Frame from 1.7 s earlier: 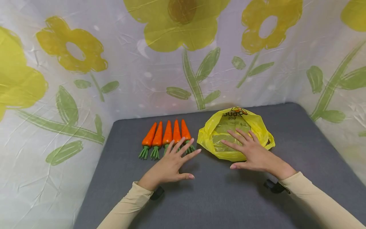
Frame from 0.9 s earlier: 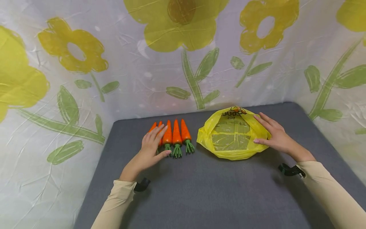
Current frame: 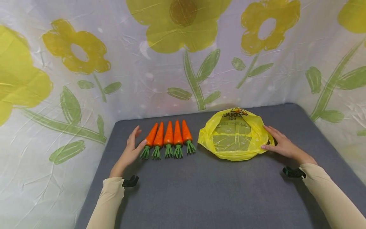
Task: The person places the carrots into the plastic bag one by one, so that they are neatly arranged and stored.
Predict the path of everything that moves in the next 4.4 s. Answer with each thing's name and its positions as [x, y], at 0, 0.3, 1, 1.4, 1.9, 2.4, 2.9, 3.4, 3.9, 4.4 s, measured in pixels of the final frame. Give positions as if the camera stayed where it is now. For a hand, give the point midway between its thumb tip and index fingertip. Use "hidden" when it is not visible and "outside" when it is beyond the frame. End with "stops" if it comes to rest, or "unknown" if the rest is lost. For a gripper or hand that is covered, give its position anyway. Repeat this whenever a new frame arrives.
orange toy carrot: [150, 139] [150, 139] [150, 139] [150, 139] [151, 139] [151, 139] [151, 138] [150, 137] [159, 129] [179, 123]
left hand: [140, 133] [138, 135] [142, 139] [144, 138] [147, 137] [148, 137] [148, 137] [147, 135] [155, 126] [177, 120]

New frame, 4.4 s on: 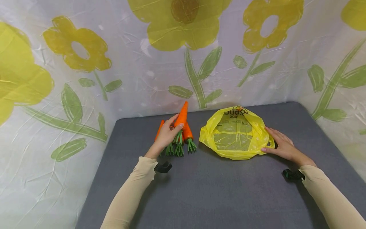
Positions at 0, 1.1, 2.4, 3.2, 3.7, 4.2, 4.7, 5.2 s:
orange toy carrot: [181, 121] [237, 127] [254, 137] [255, 136] [254, 134] [252, 132] stops
left hand: [178, 119] [234, 126] [253, 135] [252, 134] [250, 133] [249, 131] stops

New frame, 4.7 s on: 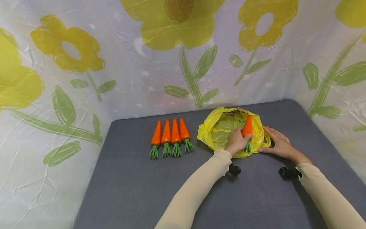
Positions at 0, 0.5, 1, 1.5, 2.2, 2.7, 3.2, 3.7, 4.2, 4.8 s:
left hand: [244, 130] [244, 131] [244, 131] [242, 128] [242, 125] [204, 127] [163, 127] [152, 130] [152, 135] [153, 136]

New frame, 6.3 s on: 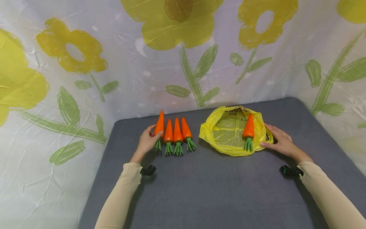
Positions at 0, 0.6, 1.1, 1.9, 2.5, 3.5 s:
orange toy carrot: [160, 128] [170, 121] [187, 116] [214, 115] [227, 118] [238, 128]
left hand: [156, 128] [168, 122] [184, 115] [211, 114] [224, 118] [236, 127]

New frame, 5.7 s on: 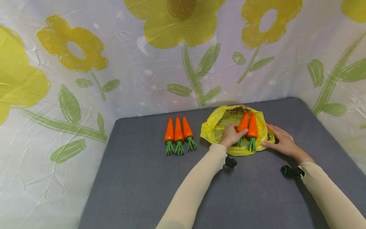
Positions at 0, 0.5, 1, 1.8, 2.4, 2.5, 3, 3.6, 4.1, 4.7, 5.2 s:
left hand: [239, 128] [238, 127] [239, 124] [240, 121] [216, 113] [208, 111] [178, 110] [162, 121] [162, 126] [164, 131] [166, 134]

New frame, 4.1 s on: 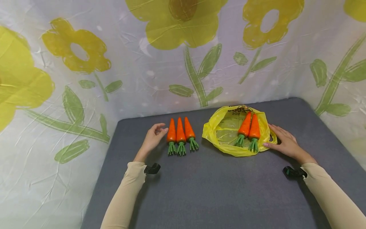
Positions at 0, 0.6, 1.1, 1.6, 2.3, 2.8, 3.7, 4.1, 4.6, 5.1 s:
orange toy carrot: [172, 135] [172, 135] [172, 135] [171, 135] [170, 134] [170, 130] [182, 118] [198, 114] [215, 113] [228, 119]
left hand: [163, 126] [166, 132] [168, 134] [168, 134] [168, 134] [167, 130] [179, 119] [195, 114] [212, 114] [225, 119]

